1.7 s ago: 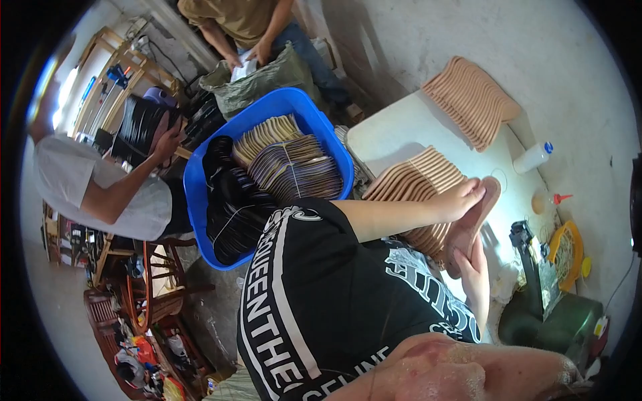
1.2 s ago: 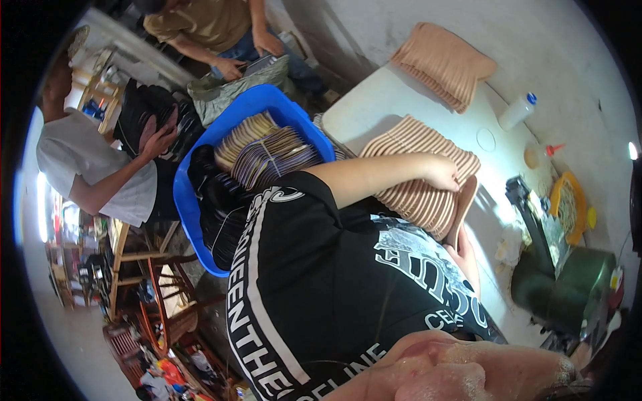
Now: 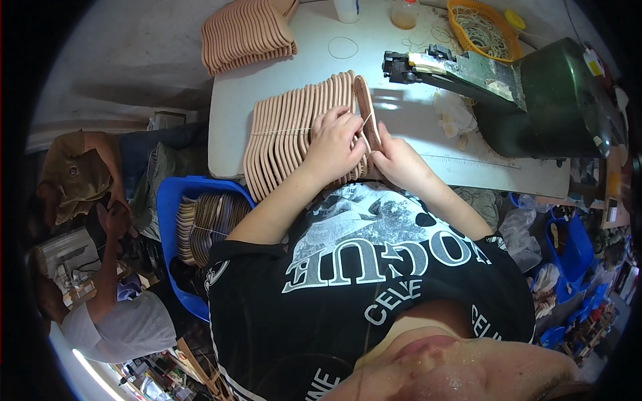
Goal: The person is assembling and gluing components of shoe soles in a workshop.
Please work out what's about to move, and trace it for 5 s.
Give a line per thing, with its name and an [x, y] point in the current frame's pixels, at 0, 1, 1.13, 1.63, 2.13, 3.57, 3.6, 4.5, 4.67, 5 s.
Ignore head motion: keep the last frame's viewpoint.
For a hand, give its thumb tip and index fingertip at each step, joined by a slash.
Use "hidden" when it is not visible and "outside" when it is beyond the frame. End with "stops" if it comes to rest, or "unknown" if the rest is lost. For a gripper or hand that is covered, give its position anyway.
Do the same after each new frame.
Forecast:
bundle of tan insoles: [304, 135] [315, 142] [318, 141] [320, 134] [290, 104] [276, 84] [266, 73] [233, 21] stops
left hand: [360, 142]/[357, 129] [337, 129]/[319, 136] [292, 126]/[278, 141] [275, 130]/[277, 124] [240, 139]/[228, 110] [222, 119]/[213, 100] [213, 113]/[205, 93] [195, 162]/[196, 150] [190, 233]/[188, 235] [206, 240]/[200, 241]
right hand: [378, 152]/[383, 126] [367, 126]/[376, 138] [379, 121]/[383, 141] [360, 116]/[358, 121] [334, 125]/[331, 84] [314, 96]/[323, 86] [308, 83]/[320, 75] [286, 86]/[283, 58] [278, 158]/[264, 146] [256, 241]/[253, 236]

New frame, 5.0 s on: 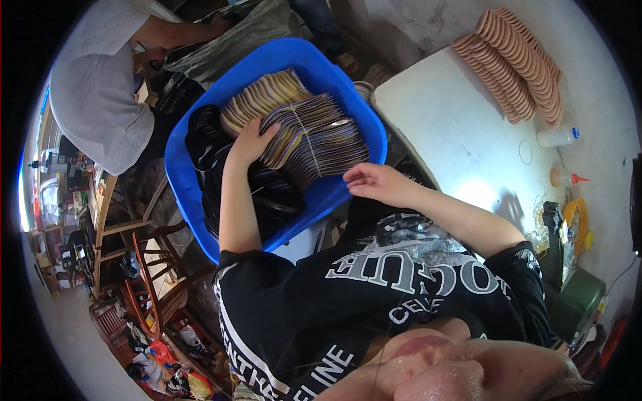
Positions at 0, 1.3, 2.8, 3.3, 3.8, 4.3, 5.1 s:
bundle of gold-edged insoles: [313, 140] [309, 138] [272, 102] [438, 82] [485, 148] [493, 152] [493, 152]
pale rubber band: [308, 142] [304, 135] [274, 128] [433, 85] [487, 140] stops
left hand: [277, 127]/[260, 119] [297, 104]/[300, 117] [208, 110]/[244, 101] [286, 41]/[350, 33] [467, 91]/[451, 100] [440, 87]/[430, 91] [424, 83]/[416, 90]
right hand: [353, 191]/[346, 181] [318, 166]/[316, 169] [321, 161]/[331, 125] [457, 129]/[471, 101] [500, 200]/[508, 191] [568, 264]/[570, 235] [542, 293]/[548, 265]

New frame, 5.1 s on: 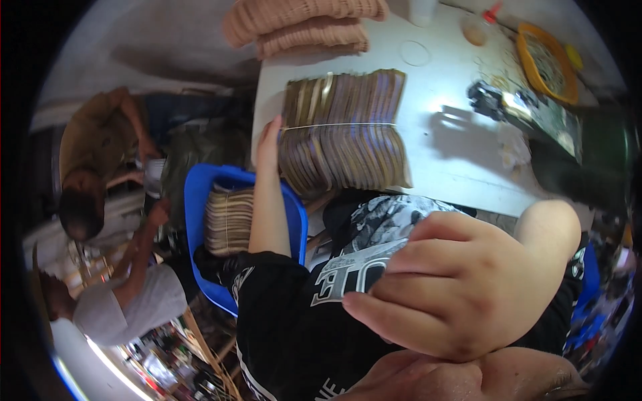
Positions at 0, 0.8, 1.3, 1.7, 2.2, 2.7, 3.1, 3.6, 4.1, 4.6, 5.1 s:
bundle of gold-edged insoles: [343, 132] [356, 122] [373, 123] [370, 122] [376, 119] [370, 120] [368, 113] [366, 112] [363, 114] [354, 112] [345, 113]
pale rubber band: [339, 124] [366, 134] [399, 142] [404, 146] [417, 144] [430, 146] [426, 144] hidden hidden hidden hidden
left hand: [274, 118]/[282, 120] [315, 114]/[314, 114] [318, 101]/[313, 98] [312, 83]/[309, 85] [331, 67]/[322, 55] [419, 112]/[426, 98] [432, 115]/[443, 108] [416, 97]/[418, 98] [412, 93]/[413, 97] [292, 74]/[280, 66] [290, 115]/[283, 120]
right hand: [409, 320]/[371, 300] [308, 183]/[311, 175] [351, 209]/[344, 201] [364, 203]/[352, 198] [372, 188]/[362, 181] [408, 191]/[408, 186] [391, 194]/[389, 190] [412, 206]/[416, 204] [437, 189]/[439, 184] [415, 134]/[410, 120] [410, 113]/[392, 115]

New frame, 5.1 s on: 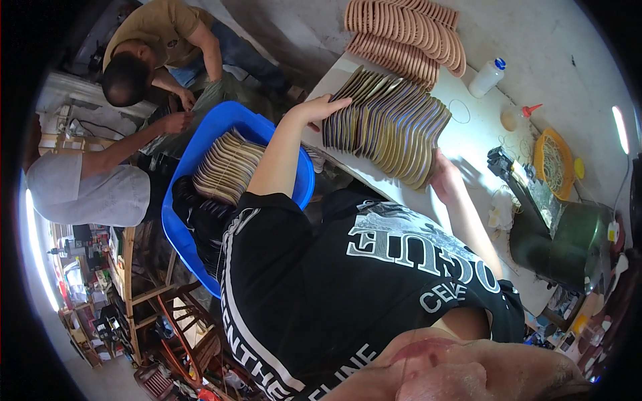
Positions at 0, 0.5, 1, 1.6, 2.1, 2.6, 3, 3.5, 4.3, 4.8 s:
bundle of gold-edged insoles: [386, 126] [387, 120] [408, 137] stops
gold-edged pink insole: hidden [465, 178] [466, 156] [490, 172] [492, 161] [499, 168] [500, 165] [503, 154] [497, 148] [479, 169]
left hand: [353, 101]/[336, 104] [366, 87]/[346, 71] [473, 109]/[468, 114] [517, 144]/[512, 150] [514, 155]/[510, 131] [519, 146]/[509, 133] [520, 143]/[507, 127] [502, 159]/[509, 147] [508, 154]/[495, 143] [508, 161]/[485, 155]
right hand: [439, 148]/[423, 145] [478, 188]/[474, 181] [474, 203]/[472, 187] [489, 181]/[477, 181] [488, 187]/[478, 183] [501, 196]/[491, 185] [490, 196]/[480, 189] [508, 174]/[492, 167] [518, 170]/[501, 162] [520, 174]/[506, 168]

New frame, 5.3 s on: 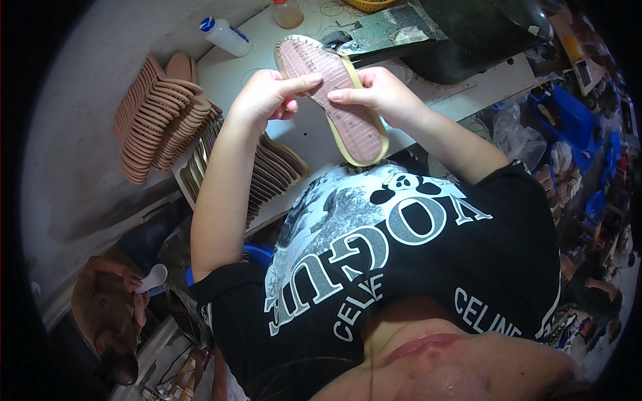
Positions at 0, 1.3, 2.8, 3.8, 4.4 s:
gold-edged pink insole: [333, 98] [309, 68] [329, 121] [301, 116] [281, 110]
left hand: [319, 78]/[305, 95] [308, 63]/[298, 42] [321, 64]/[311, 87] [272, 81]/[276, 98] [174, 215]/[167, 212]
right hand: [332, 96]/[329, 95] [329, 69]/[318, 88] [329, 64]/[325, 75] [302, 145]/[299, 133] [292, 145]/[278, 120]

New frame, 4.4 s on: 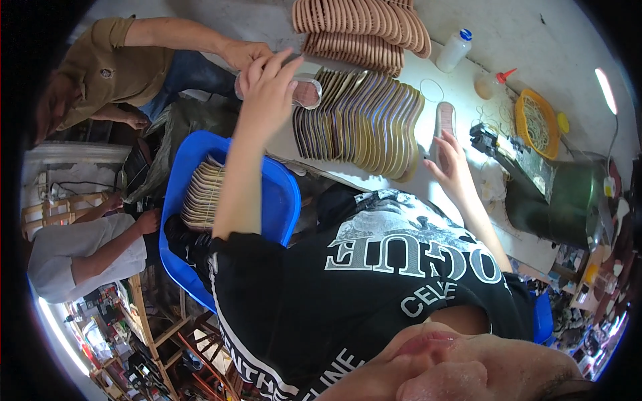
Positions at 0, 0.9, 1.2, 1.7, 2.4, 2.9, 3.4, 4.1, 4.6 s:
gold-edged pink insole: [445, 135] hidden hidden hidden hidden hidden [487, 124] stops
silver-edged pink insole: [293, 91] [503, 140] [501, 133] [496, 128] [515, 165] [505, 143] [527, 158] [536, 148] [533, 150]
left hand: [297, 86]/[293, 76] [487, 141]/[473, 133] [487, 137]/[473, 131] [486, 135]/[472, 131] [497, 149]/[479, 153] [496, 123]/[480, 129] [499, 141]/[499, 167] [498, 155]/[508, 141] [499, 162]/[507, 140]
right hand: [429, 163]/[440, 138] [486, 150]/[466, 143] [490, 144]/[472, 136] [493, 142]/[470, 141] [502, 160]/[490, 175] [481, 154]/[469, 171] [510, 158]/[511, 171] [516, 159]/[514, 163] [508, 163]/[510, 160]

